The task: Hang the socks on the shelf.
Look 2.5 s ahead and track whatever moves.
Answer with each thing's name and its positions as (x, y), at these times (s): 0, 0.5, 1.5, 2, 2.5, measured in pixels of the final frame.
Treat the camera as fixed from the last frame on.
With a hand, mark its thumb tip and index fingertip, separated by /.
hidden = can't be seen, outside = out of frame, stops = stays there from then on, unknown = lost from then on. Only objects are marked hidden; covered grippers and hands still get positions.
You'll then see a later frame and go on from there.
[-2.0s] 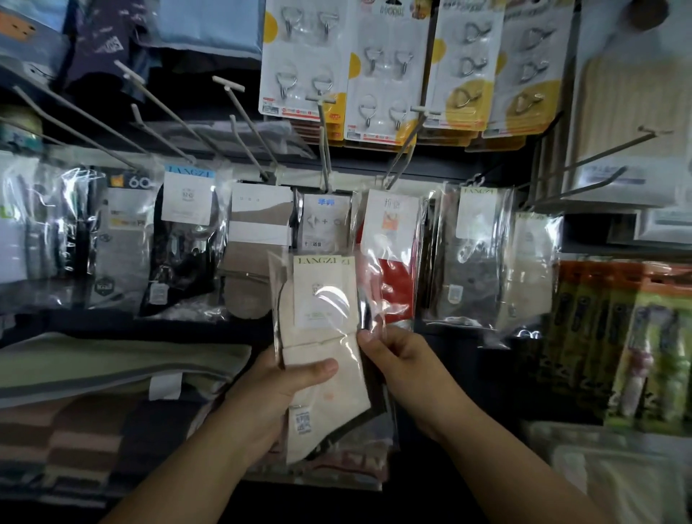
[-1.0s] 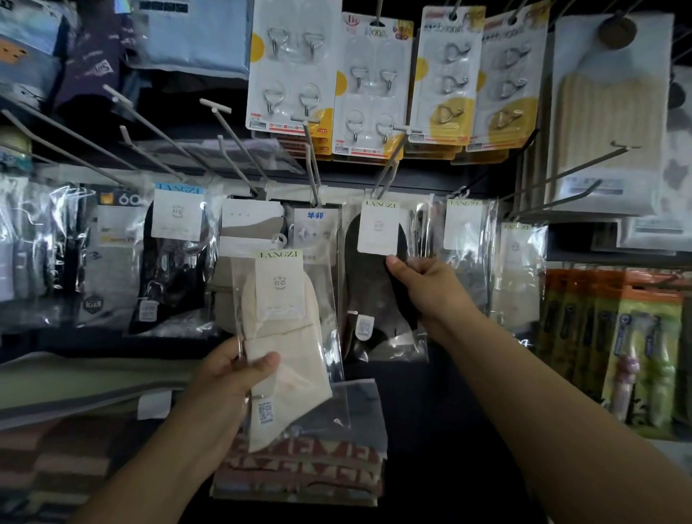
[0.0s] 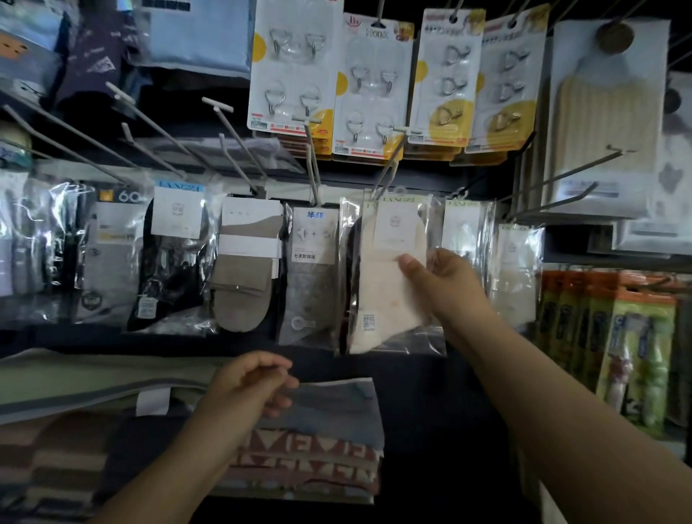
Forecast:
cream socks in clear packet: (391, 272) (383, 272) (374, 272) (378, 277) hidden
left hand: (280, 370)/(291, 367) (245, 393)/(258, 393) (262, 410)/(273, 406) (160, 476)/(175, 476) unknown
right hand: (400, 252)/(404, 262) (390, 260)/(384, 261) (373, 322)/(379, 331) (297, 473)/(296, 467) outside

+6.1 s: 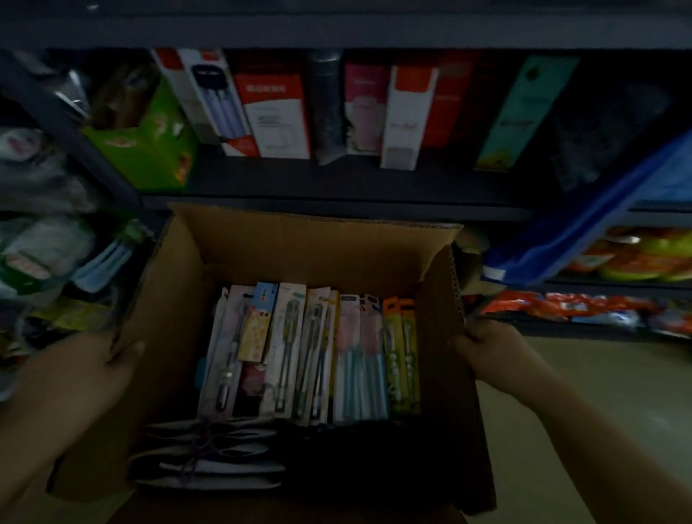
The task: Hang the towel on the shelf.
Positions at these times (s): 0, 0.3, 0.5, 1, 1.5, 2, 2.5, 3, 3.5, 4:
open cardboard box: (297, 367) (458, 406) (589, 449) outside outside outside outside outside outside outside
right hand: (450, 337)/(453, 356) (648, 405)/(651, 435) outside outside outside outside outside outside outside outside

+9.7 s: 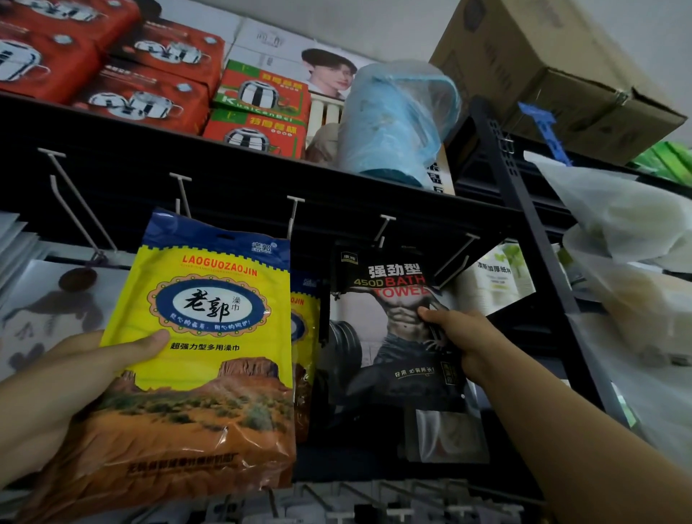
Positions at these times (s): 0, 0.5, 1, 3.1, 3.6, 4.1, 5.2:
black bath towel packet: (391, 327) (380, 354) (367, 352) hidden (357, 350) stops
yellow and blue bath towel packet: hidden hidden (191, 367) (275, 329) (276, 346) (272, 349) (243, 418)
yellow and blue bath towel packet: hidden hidden hidden (104, 345) (92, 362) (99, 366) (269, 311)
right hand: (413, 313)/(418, 319) (393, 347)/(398, 346) (378, 335)/(403, 320) (299, 289)/(306, 296) (295, 314)/(315, 322) (299, 323)/(306, 298) (293, 290)/(300, 287)

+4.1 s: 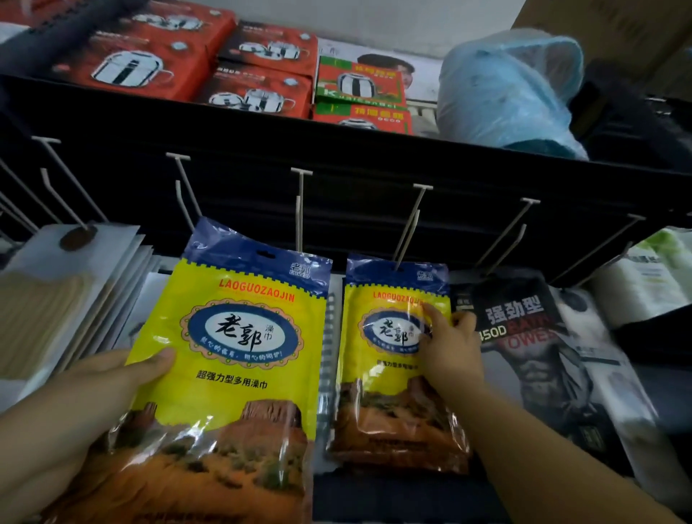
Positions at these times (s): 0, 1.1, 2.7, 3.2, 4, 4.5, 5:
yellow and blue bath towel packet: (397, 362) (413, 448) hidden hidden hidden hidden hidden
yellow and blue bath towel packet: (222, 384) (420, 316) (397, 351) (414, 346) stops
left hand: (171, 354)/(168, 361) (237, 413)/(246, 420) (244, 438)/(251, 443) (243, 410)/(250, 414) unknown
right hand: (427, 332)/(429, 303) (443, 290)/(444, 288) (423, 343)/(438, 305) (546, 407)/(554, 373) unknown

